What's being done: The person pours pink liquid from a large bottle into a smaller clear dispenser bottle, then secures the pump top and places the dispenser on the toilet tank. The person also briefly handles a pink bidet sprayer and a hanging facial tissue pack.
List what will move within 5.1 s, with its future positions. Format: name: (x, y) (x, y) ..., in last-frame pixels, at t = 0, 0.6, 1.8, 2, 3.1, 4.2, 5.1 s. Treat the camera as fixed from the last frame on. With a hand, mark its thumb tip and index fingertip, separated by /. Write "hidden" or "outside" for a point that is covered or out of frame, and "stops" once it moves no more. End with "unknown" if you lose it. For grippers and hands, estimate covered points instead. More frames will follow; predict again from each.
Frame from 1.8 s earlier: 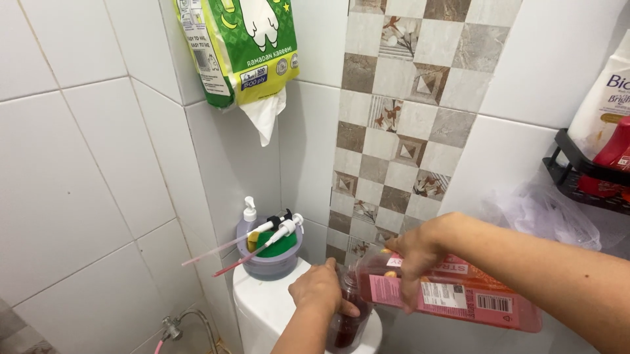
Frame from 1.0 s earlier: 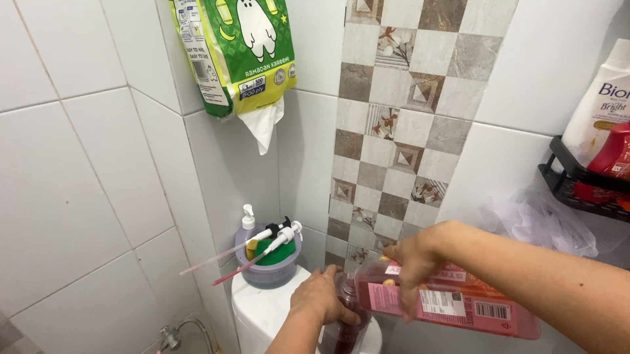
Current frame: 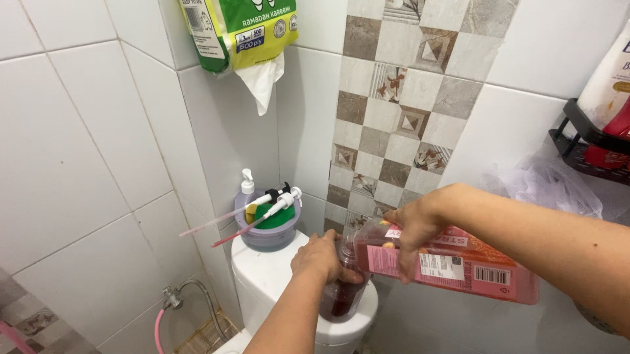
right hand: (402, 279)/(388, 223) (402, 292)/(389, 239) (403, 285)/(387, 225) (405, 284)/(388, 234) (405, 284)/(387, 233) (404, 284)/(384, 219) (404, 286)/(386, 231)

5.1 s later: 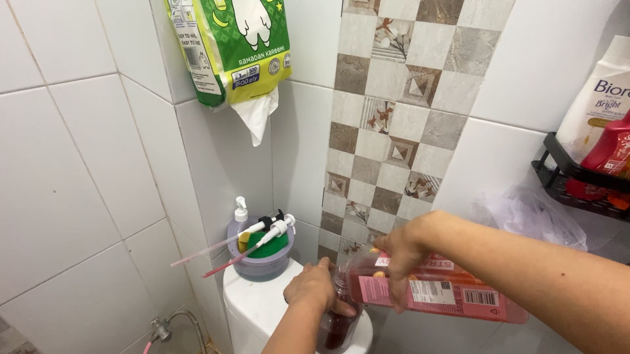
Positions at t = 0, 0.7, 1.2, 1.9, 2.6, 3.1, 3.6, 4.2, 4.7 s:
right hand: (395, 312)/(378, 255) (395, 311)/(377, 240) (394, 312)/(378, 249) (395, 313)/(379, 254) (394, 311)/(378, 259) (396, 311)/(376, 243) (395, 312)/(376, 244) (395, 311)/(376, 246) (399, 308)/(378, 249)

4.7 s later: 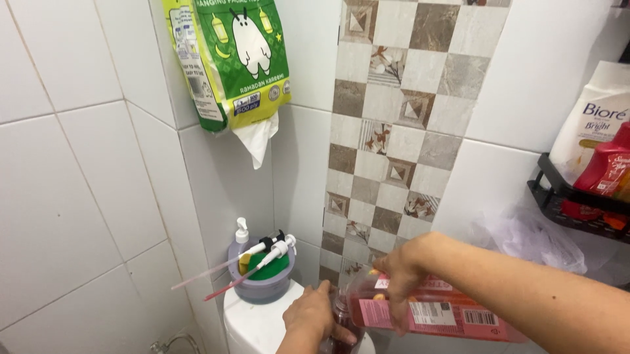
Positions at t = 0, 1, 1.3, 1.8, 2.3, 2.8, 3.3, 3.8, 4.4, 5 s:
large pink strawberry-label bottle: (435, 306) (433, 305) (434, 301) (425, 286) (417, 276) (415, 266) (416, 262) (415, 260) (419, 260) (414, 261)
right hand: (398, 333)/(377, 271) (399, 333)/(373, 266) (403, 331)/(369, 259) (414, 325)/(363, 253) (416, 318)/(352, 255) (417, 311)/(348, 253) (419, 308)/(349, 251) (418, 308)/(348, 252) (425, 304)/(354, 252) (425, 307)/(357, 250)

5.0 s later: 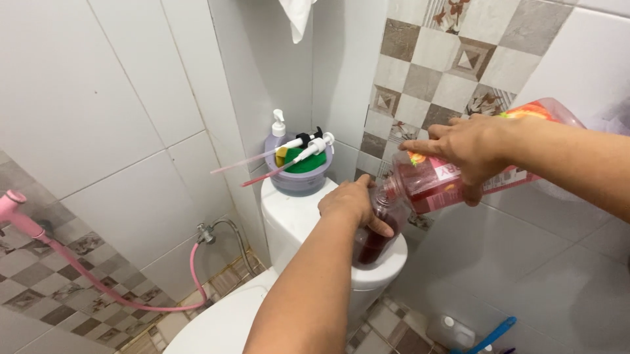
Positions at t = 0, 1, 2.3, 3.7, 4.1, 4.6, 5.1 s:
large pink strawberry-label bottle: (477, 157) (486, 158) (494, 161) (494, 163) (490, 162) stops

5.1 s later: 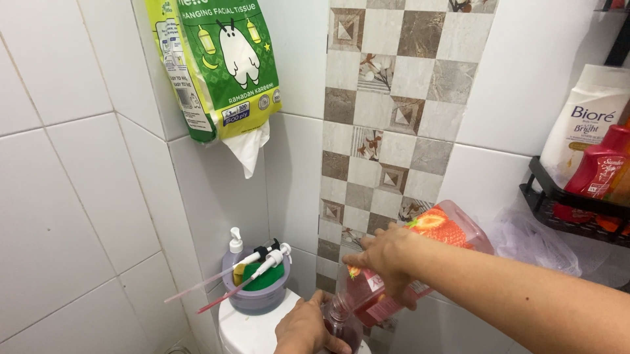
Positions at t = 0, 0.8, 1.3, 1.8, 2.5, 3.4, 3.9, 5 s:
left hand: outside/(330, 302) outside/(330, 301) (350, 353)/(329, 303) (352, 347)/(329, 302) (354, 338)/(329, 301) (354, 341)/(328, 301) stops

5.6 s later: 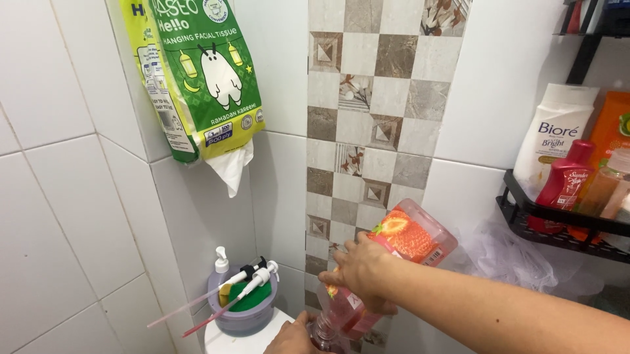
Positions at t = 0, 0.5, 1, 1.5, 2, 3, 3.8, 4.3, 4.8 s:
large pink strawberry-label bottle: (387, 268) (379, 263) (377, 261) (373, 258) (370, 256) (371, 250) stops
right hand: (394, 313)/(319, 278) (370, 305)/(312, 281) (368, 304)/(312, 281) (364, 305)/(310, 283) (360, 304)/(307, 283) (362, 299)/(310, 281) (365, 294)/(310, 282) (362, 295)/(307, 282) (362, 300)/(308, 283)

